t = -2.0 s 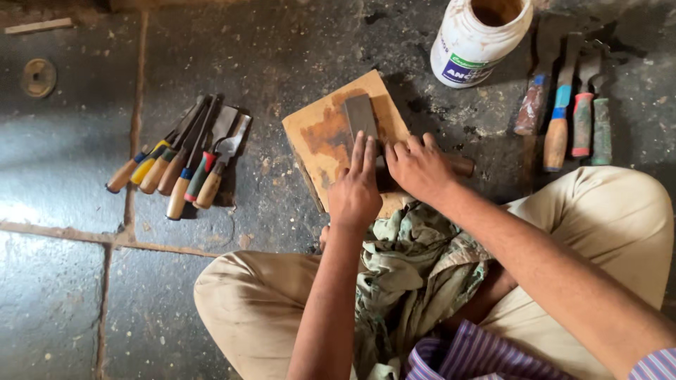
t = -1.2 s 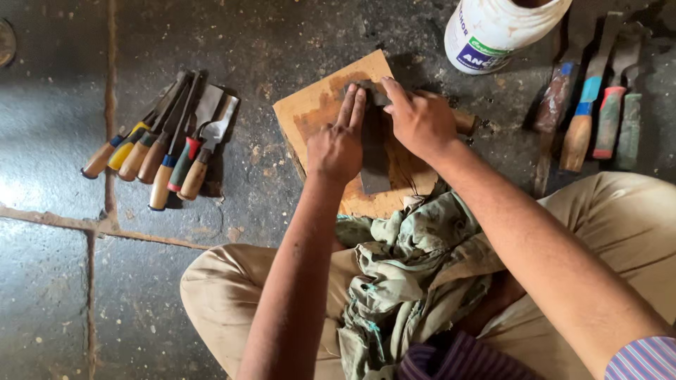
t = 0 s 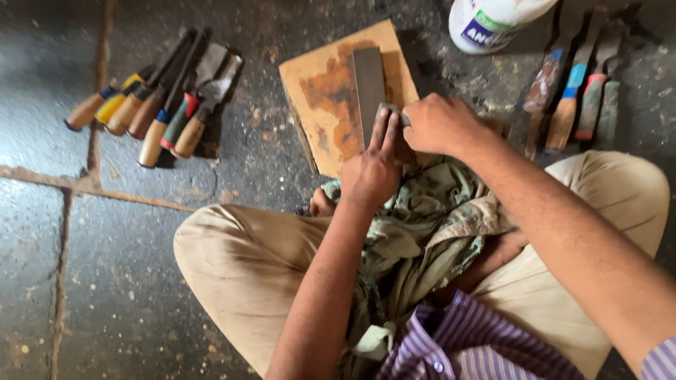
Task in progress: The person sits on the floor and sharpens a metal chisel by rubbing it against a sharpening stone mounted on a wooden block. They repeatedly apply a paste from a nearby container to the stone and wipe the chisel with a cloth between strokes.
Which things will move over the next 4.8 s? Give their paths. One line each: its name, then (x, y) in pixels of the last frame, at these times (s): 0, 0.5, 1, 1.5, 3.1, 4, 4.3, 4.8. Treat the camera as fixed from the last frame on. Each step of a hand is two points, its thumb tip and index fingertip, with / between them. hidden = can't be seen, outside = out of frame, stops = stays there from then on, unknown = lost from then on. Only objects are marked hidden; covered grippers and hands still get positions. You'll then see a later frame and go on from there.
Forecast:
wide chisel with plain brown wooden handle: (441, 122) (437, 91) (589, 71) outside outside (534, 185) (469, 306) (457, 299)
crumpled green cloth: (423, 232) (423, 232) (423, 232) (409, 231) (410, 242) (482, 223) (499, 239) (441, 244)
left hand: (387, 161)/(392, 114) (376, 154)/(382, 95) (389, 224)/(400, 187) (392, 215)/(388, 188) (407, 216)/(395, 196) (433, 226)/(434, 211) (491, 295)/(488, 235) (422, 214)/(420, 223)
right hand: (412, 128)/(420, 125) (411, 104)/(417, 107) (545, 72)/(526, 75) outside outside (531, 242)/(519, 246) (499, 364)/(476, 329) (478, 352)/(475, 308)

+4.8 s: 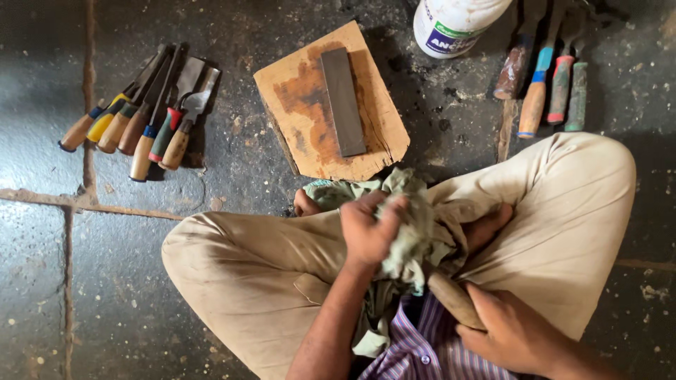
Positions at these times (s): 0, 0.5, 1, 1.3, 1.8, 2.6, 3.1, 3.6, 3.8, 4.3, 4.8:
wide chisel with plain brown wooden handle: (438, 283) (452, 297) (450, 283) (437, 288) (424, 269) (424, 258) (466, 294) (474, 287) (521, 243) (533, 314) (448, 292)
crumpled green cloth: (407, 230) (401, 240) (403, 228) (409, 233) (390, 222) (397, 218) (393, 226) (379, 245) (384, 236) (379, 209) (379, 209)
left hand: (397, 202)/(398, 210) (361, 188)/(362, 178) (371, 177)/(362, 170) (398, 214)/(391, 197) (346, 188)/(357, 198) (366, 172)/(376, 189) (415, 195)/(394, 196) (386, 257)/(375, 216) (378, 298)/(373, 268) (403, 237)/(405, 243) (338, 262)/(408, 289)
right hand: (458, 333)/(456, 290) (479, 362)/(478, 316) (475, 358)/(471, 299) (473, 358)/(460, 306) (453, 308)/(456, 270) (464, 317)/(467, 270) (513, 352)/(492, 332) (531, 349)/(508, 325) (561, 331)/(540, 303) (540, 354)/(538, 341) (472, 327)/(470, 295)

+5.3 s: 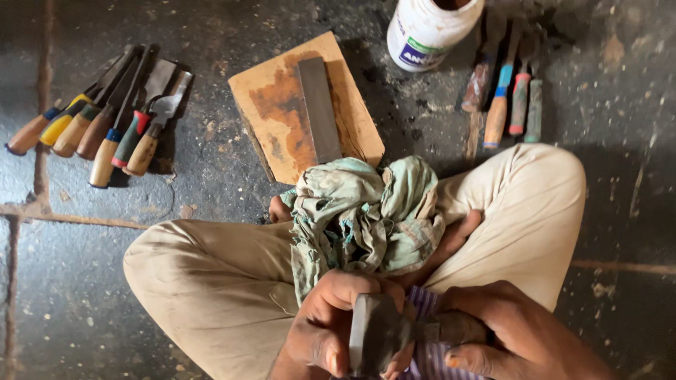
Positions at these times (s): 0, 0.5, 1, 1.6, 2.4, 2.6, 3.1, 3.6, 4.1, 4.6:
wide chisel with plain brown wooden handle: (420, 331) (411, 331) (407, 338) (400, 341) (398, 316) (400, 317) (401, 316) (382, 294) (407, 310) (390, 277)
left hand: (330, 358)/(366, 288) (317, 348)/(343, 299) (322, 331)/(358, 297) (310, 315)/(342, 308) (308, 334)/(343, 283) (315, 338)/(350, 290) (315, 352)/(359, 318) (389, 338)/(349, 252) (267, 234)/(316, 176) (165, 217)/(254, 137)
right hand: (451, 352)/(436, 319) (442, 351)/(434, 305) (444, 348)/(432, 306) (431, 359)/(418, 336) (421, 347)/(408, 308) (421, 345)/(404, 302) (425, 345)/(406, 303) (405, 319)/(408, 294) (397, 312)/(400, 281) (401, 311)/(399, 296)

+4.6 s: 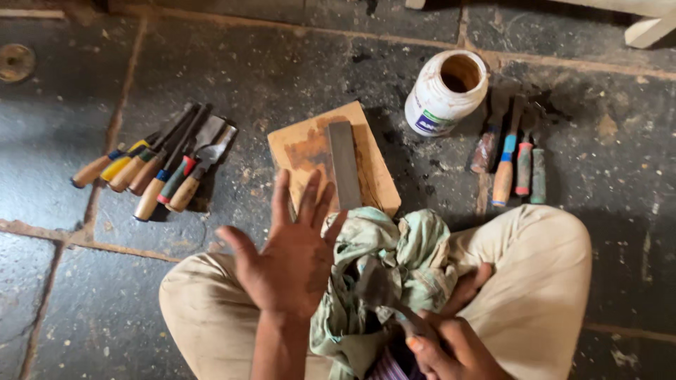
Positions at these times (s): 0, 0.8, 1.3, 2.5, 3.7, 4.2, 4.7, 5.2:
wide chisel with plain brown wooden handle: (404, 315) (435, 333) (433, 312) (423, 303) (425, 299) (421, 293) (418, 293) (414, 294)
left hand: (215, 238)/(292, 177) (261, 234)/(331, 194) (431, 286)/(424, 272) (428, 283)/(414, 277) (395, 278)/(417, 268) (398, 281)/(411, 259) (386, 283)/(409, 257) (365, 258)/(402, 257)
right hand: (414, 351)/(412, 334) (436, 371)/(432, 346) (465, 361)/(436, 363) (431, 352)/(426, 339) (432, 343)/(425, 324) (424, 328)/(413, 284) (424, 330)/(420, 308) (419, 328)/(413, 305)

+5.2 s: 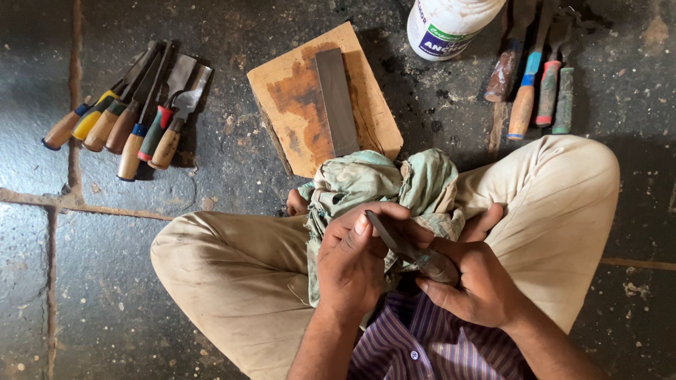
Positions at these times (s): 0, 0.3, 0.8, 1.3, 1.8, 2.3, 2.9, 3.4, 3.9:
wide chisel with plain brown wooden handle: (417, 255) (416, 255) (412, 253) (410, 250) (253, 152) (195, 136) (194, 122) (192, 129) (192, 129)
left hand: (359, 218)/(404, 213) (353, 214)/(400, 213) (348, 213)/(398, 211) (364, 227)/(395, 200) (256, 145)/(254, 145) (205, 118)/(201, 112) (214, 96)/(207, 85) (354, 210)/(352, 197) (378, 280)/(375, 255)
right hand: (424, 284)/(418, 258) (422, 283)/(417, 255) (419, 283)/(422, 267) (419, 284)/(423, 268) (389, 268)/(396, 257) (412, 237)/(412, 240) (405, 224)/(408, 234) (402, 229)/(404, 235) (415, 232)/(413, 237)

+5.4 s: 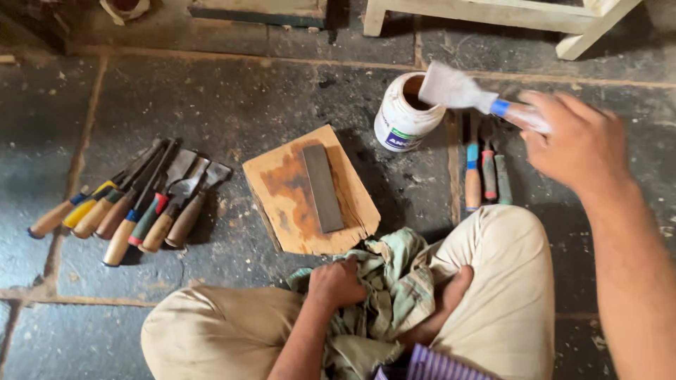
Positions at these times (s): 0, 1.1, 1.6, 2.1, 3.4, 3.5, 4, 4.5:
wide chisel with reddish handle and blue collar: (499, 107) (429, 113) (426, 111) (422, 184) (479, 90) (486, 105) (475, 144) (452, 156)
white plastic jar: (409, 112) (409, 112) (409, 112) (411, 151) (413, 114) stops
left hand: (358, 286)/(351, 266) (296, 249)/(270, 244) (308, 252)/(274, 235) (306, 250)/(270, 238) (307, 250)/(272, 240) (306, 249)/(271, 240) (306, 248)/(272, 234) (307, 246)/(271, 230)
right hand: (528, 133)/(529, 103) (427, 101)/(459, 71) (425, 98)/(462, 71) (418, 183)/(446, 170) (538, 51)/(536, 73) (554, 83)/(546, 107) (517, 169)/(486, 180) (442, 177)/(451, 175)

